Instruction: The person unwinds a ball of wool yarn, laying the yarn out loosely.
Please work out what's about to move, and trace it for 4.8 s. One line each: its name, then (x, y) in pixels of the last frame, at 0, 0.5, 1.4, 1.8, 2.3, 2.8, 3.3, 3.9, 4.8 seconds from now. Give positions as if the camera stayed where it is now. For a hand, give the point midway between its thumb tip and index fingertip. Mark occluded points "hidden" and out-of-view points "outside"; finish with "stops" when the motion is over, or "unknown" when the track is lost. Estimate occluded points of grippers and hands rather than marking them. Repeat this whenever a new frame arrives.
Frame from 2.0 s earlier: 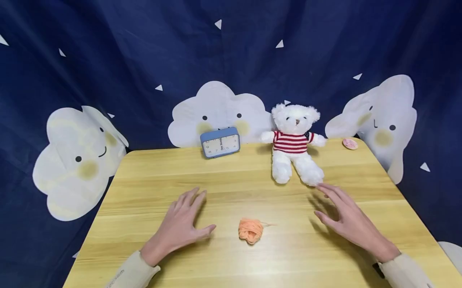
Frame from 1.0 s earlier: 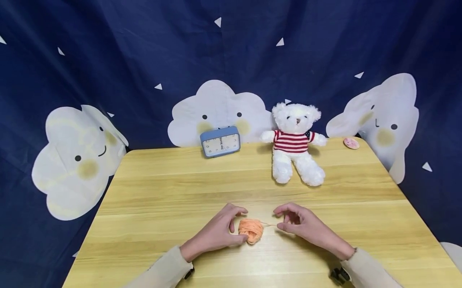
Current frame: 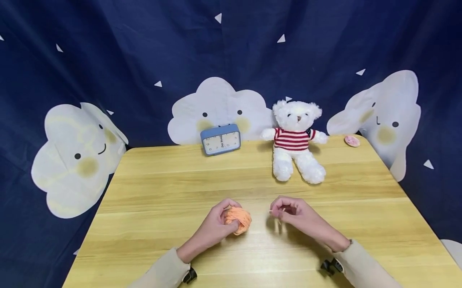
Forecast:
peach-orange ball of wool yarn: (238, 219) (228, 213) (220, 214) (221, 207) (216, 206) (206, 201) (204, 193) (203, 190) (209, 194)
left hand: (239, 219) (230, 208) (220, 202) (225, 203) (220, 200) (210, 194) (204, 189) (200, 186) (210, 190)
right hand: (272, 216) (286, 211) (310, 198) (316, 200) (329, 197) (339, 198) (343, 197) (347, 195) (346, 200)

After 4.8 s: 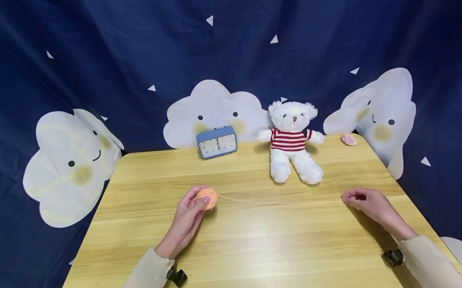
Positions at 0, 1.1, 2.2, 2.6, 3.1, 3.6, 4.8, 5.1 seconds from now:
peach-orange ball of wool yarn: (206, 198) (216, 198) (208, 201) (205, 198) (210, 197) (202, 204) (211, 198) (218, 197)
left hand: (207, 194) (218, 194) (214, 196) (210, 193) (211, 192) (205, 188) (217, 196) (224, 194)
right hand: (344, 200) (241, 198) (279, 193) (307, 181) (333, 185) (337, 189) (330, 184) (272, 192)

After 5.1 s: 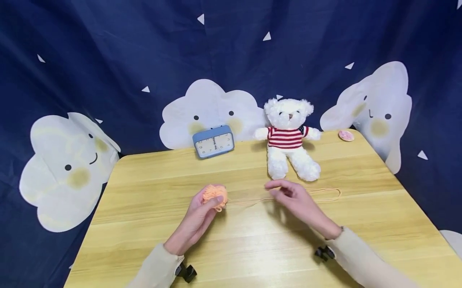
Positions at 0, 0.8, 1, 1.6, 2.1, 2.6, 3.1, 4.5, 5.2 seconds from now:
peach-orange ball of wool yarn: (215, 197) (218, 196) (218, 196) (217, 199) (210, 200) (205, 198) (205, 200) (200, 196) (207, 197)
left hand: (221, 194) (224, 193) (223, 193) (219, 192) (212, 193) (206, 193) (203, 190) (198, 188) (206, 190)
right hand: (269, 191) (235, 205) (237, 206) (250, 199) (274, 186) (304, 180) (324, 182) (341, 192) (288, 185)

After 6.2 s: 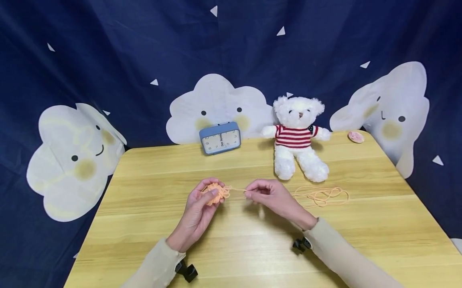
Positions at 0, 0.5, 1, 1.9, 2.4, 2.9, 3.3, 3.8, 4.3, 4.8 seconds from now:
peach-orange ball of wool yarn: (214, 193) (207, 195) (201, 194) (198, 193) (204, 191) (210, 190) (211, 190) (213, 191) (209, 191) (208, 192)
left hand: (216, 186) (210, 187) (203, 186) (199, 187) (206, 185) (213, 184) (213, 184) (215, 185) (212, 185) (211, 186)
right hand: (245, 195) (291, 182) (327, 179) (351, 183) (345, 191) (313, 180) (262, 188) (234, 200) (264, 193) (301, 179)

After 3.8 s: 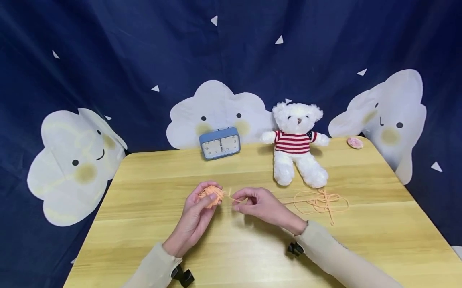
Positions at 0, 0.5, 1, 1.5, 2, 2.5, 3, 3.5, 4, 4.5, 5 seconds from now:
peach-orange ball of wool yarn: (212, 196) (208, 197) (207, 197) (203, 197) (200, 196) (205, 197) (210, 196) (211, 196) (213, 196) (209, 198) (204, 198)
left hand: (214, 190) (211, 190) (209, 191) (205, 191) (203, 191) (209, 191) (214, 191) (214, 190) (216, 191) (212, 194) (207, 193)
right hand: (233, 205) (262, 198) (300, 185) (333, 183) (358, 186) (343, 199) (317, 186) (254, 198) (241, 204) (285, 189) (326, 188)

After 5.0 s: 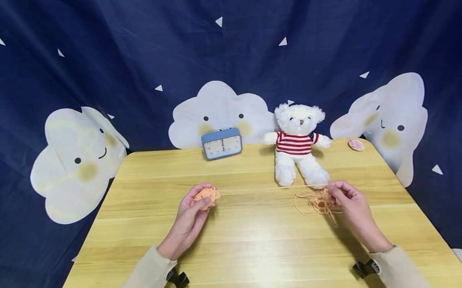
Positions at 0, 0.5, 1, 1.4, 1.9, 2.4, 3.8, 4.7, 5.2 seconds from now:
right hand: (327, 189) (352, 195) (346, 192) (303, 188) (244, 198) (248, 197) (345, 185) (346, 191) (296, 191)

